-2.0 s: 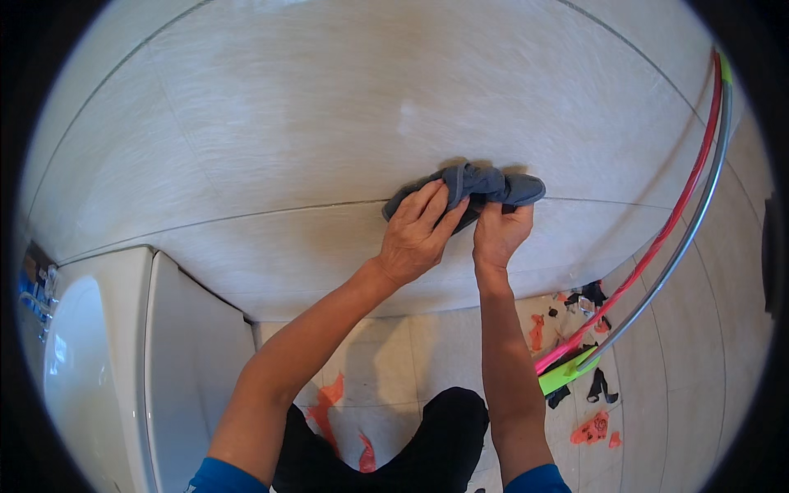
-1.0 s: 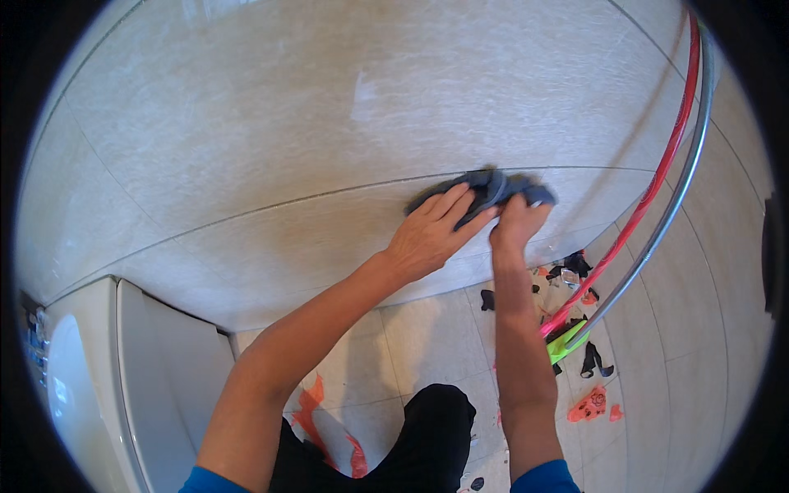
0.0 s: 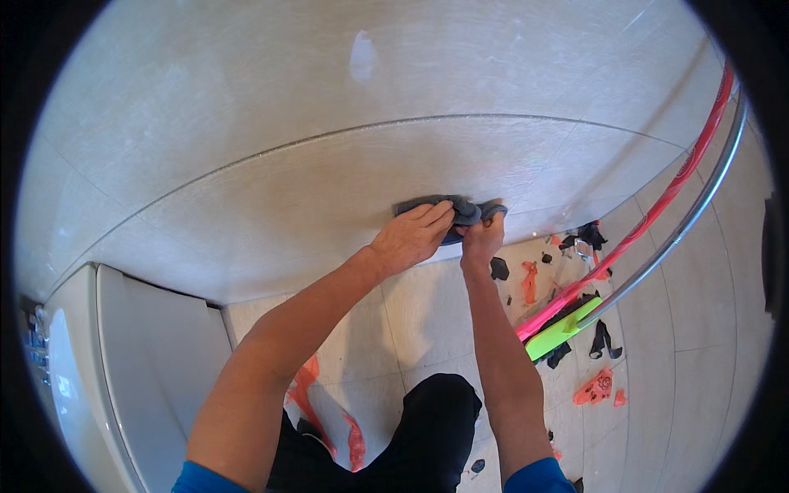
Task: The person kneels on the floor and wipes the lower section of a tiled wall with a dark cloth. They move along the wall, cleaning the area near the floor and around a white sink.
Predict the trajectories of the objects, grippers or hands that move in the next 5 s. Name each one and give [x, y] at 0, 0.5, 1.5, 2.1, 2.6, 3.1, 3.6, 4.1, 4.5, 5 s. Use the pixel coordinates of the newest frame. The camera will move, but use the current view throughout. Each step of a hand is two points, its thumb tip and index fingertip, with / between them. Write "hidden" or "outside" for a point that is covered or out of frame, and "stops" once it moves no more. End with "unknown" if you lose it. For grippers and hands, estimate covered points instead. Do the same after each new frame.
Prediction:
dark grey cloth: [460, 211] [468, 228] [427, 252] [427, 233] [368, 259] [365, 248] [357, 246] [343, 200] [334, 202] [225, 230]
left hand: [451, 229]/[458, 213] [446, 250]/[455, 237] [421, 280]/[426, 262] [401, 264]/[408, 246] [348, 289]/[354, 269] [346, 272]/[345, 254] [330, 258]/[327, 246] [306, 213]/[300, 205] [297, 216]/[291, 209] [204, 244]/[197, 232]
right hand: [484, 212]/[489, 206] [484, 227]/[489, 223] [449, 251]/[446, 244] [448, 231]/[456, 225] [397, 249]/[398, 243] [393, 242]/[403, 234] [384, 236]/[393, 230] [378, 176]/[396, 161] [373, 172]/[392, 156] [245, 211]/[239, 197]

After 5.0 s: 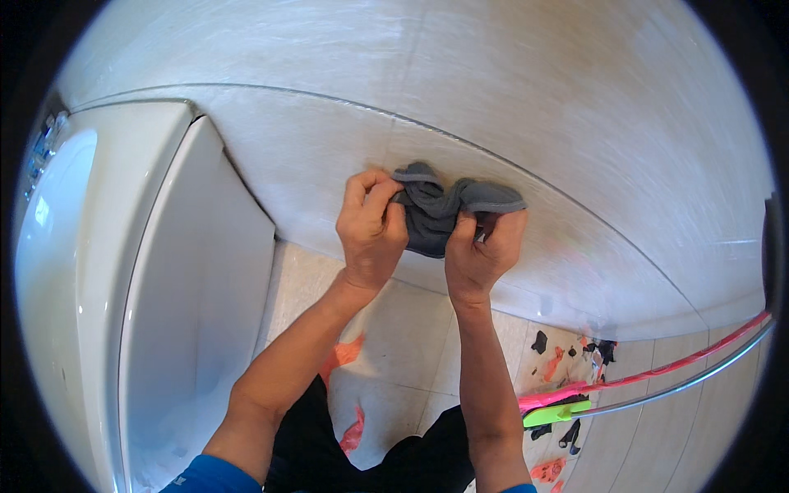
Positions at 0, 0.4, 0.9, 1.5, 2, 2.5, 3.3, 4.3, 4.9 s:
dark grey cloth: [439, 208] [391, 145] [474, 230] [399, 242] [400, 249] [436, 271] [449, 285] [394, 254] [371, 244]
left hand: [390, 199]/[398, 183] [365, 174]/[359, 138] [448, 242]/[452, 215] [375, 239]/[370, 223] [370, 243]/[367, 233] [414, 263]/[409, 258] [426, 280]/[422, 271] [369, 250]/[362, 243] [348, 239]/[343, 234]
right hand: [473, 208]/[484, 194] [420, 169]/[421, 147] [492, 240]/[506, 226] [424, 247]/[429, 240] [417, 257]/[428, 253] [445, 275]/[455, 269] [458, 291]/[462, 283] [406, 259]/[406, 257] [386, 251]/[383, 249]

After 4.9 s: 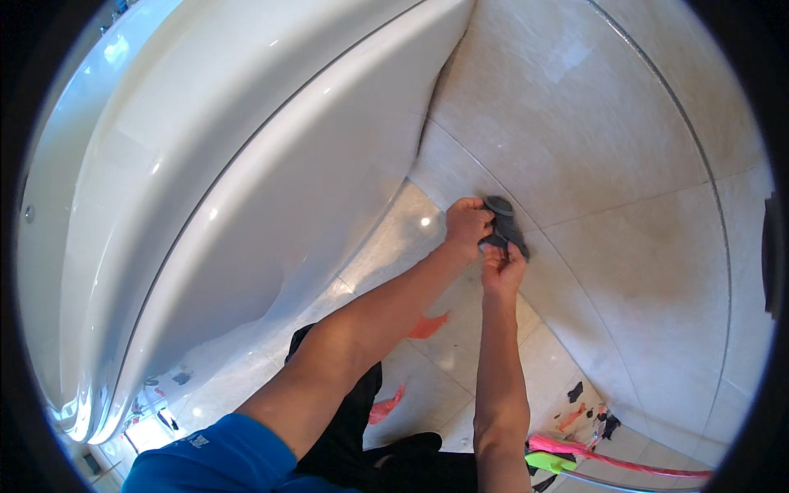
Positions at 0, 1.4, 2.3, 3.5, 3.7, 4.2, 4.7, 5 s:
dark grey cloth: [504, 227] [452, 194] [552, 211] [555, 147] [523, 167] [521, 92] [503, 71] [486, 128]
left hand: [490, 211]/[483, 201] [437, 176]/[437, 170] [532, 194]/[525, 185] [529, 139]/[526, 131] [505, 162]/[504, 156] [503, 117]/[489, 94] [495, 115]/[475, 91] [477, 149]/[463, 128]
right hand: [510, 241]/[508, 237] [456, 204]/[455, 196] [582, 216]/[587, 216] [589, 144]/[596, 142] [546, 163]/[552, 164] [543, 88]/[550, 82] [517, 68]/[519, 57] [501, 137]/[504, 123]

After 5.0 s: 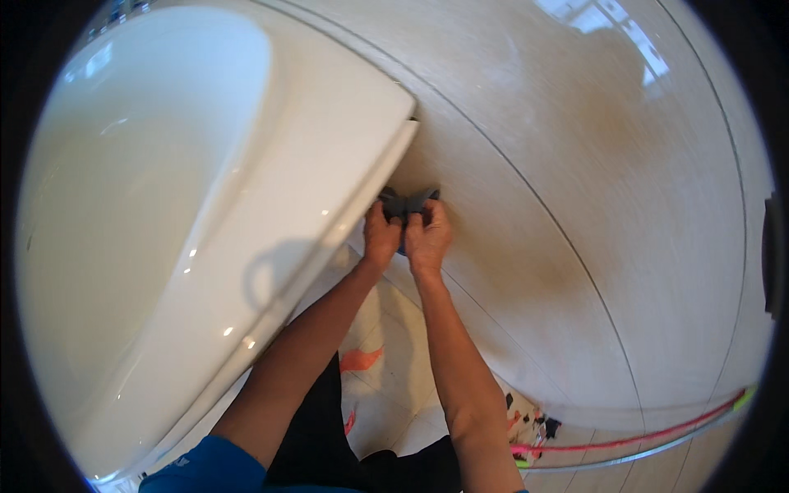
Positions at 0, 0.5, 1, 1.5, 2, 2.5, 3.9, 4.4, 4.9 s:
dark grey cloth: [404, 206] [494, 263] [566, 320] [610, 342] [702, 338] [700, 328] [698, 424] [699, 411] [698, 423]
pair of green and pink-red brooms: [641, 449] [641, 449] [641, 449] [641, 449] [641, 449] [641, 449] [641, 449] [671, 382] [669, 403]
left hand: [397, 220]/[386, 203] [477, 264]/[472, 251] [547, 319]/[559, 306] [606, 342]/[614, 331] [708, 339]/[713, 328] [711, 332]/[714, 321] [697, 417]/[699, 410] [703, 410]/[704, 401] [704, 416]/[703, 409]
right hand: [416, 215]/[418, 205] [509, 274]/[513, 267] [567, 328]/[573, 325] [602, 350]/[607, 347] [689, 347]/[693, 344] [687, 333]/[688, 329] [696, 433]/[695, 434] [692, 420]/[692, 420] [694, 428]/[695, 423]

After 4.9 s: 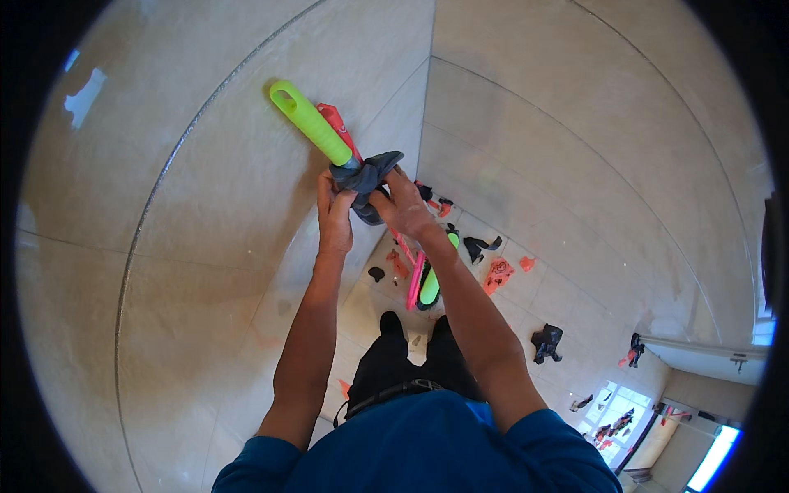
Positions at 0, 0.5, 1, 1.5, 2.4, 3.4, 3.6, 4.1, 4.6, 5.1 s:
dark grey cloth: [366, 180] [412, 220] [431, 268] [338, 368] [250, 389] [431, 248] [485, 202] [579, 133] [599, 50] [591, 55]
pair of green and pink-red brooms: [354, 164] [384, 213] [399, 267] [317, 356] [235, 393] [243, 392] stops
left hand: [350, 188]/[343, 170] [402, 236]/[390, 213] [428, 278]/[426, 268] [337, 385]/[338, 358] [245, 401]/[242, 392] [409, 260]/[397, 255] [462, 213]/[450, 200] [557, 129]/[552, 120] [570, 32]/[568, 24] [576, 59]/[581, 41]
right hand: [371, 194]/[370, 174] [419, 235]/[414, 201] [442, 278]/[426, 250] [354, 374]/[332, 351] [268, 393]/[255, 381] [444, 251]/[445, 236] [501, 203]/[503, 193] [596, 142]/[603, 132] [613, 61]/[617, 59] [596, 71]/[598, 66]

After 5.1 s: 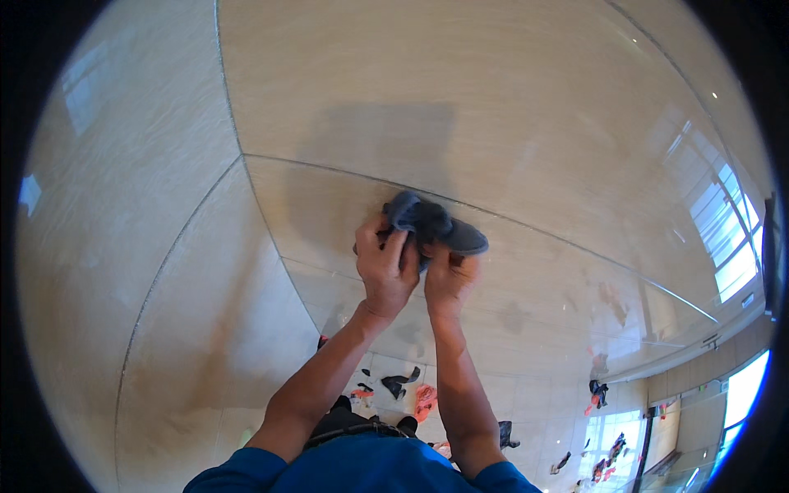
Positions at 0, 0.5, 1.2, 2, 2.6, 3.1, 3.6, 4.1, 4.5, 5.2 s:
dark grey cloth: [428, 226] [554, 252] [348, 190] [501, 216] [351, 171] [327, 199] [501, 241] [416, 218] [326, 227] [342, 209]
left hand: [408, 243]/[408, 221] [547, 281]/[556, 264] [333, 201]/[320, 175] [497, 249]/[489, 240] [347, 190]/[332, 170] [339, 220]/[321, 194] [491, 272]/[494, 256] [395, 235]/[390, 210] [324, 241]/[314, 222] [344, 221]/[324, 206]
right hand: [440, 239]/[441, 232] [572, 265]/[575, 256] [362, 213]/[372, 191] [533, 235]/[536, 226] [373, 197]/[375, 180] [351, 219]/[349, 210] [533, 255]/[535, 248] [445, 227]/[455, 220] [341, 243]/[344, 227] [350, 239]/[364, 211]

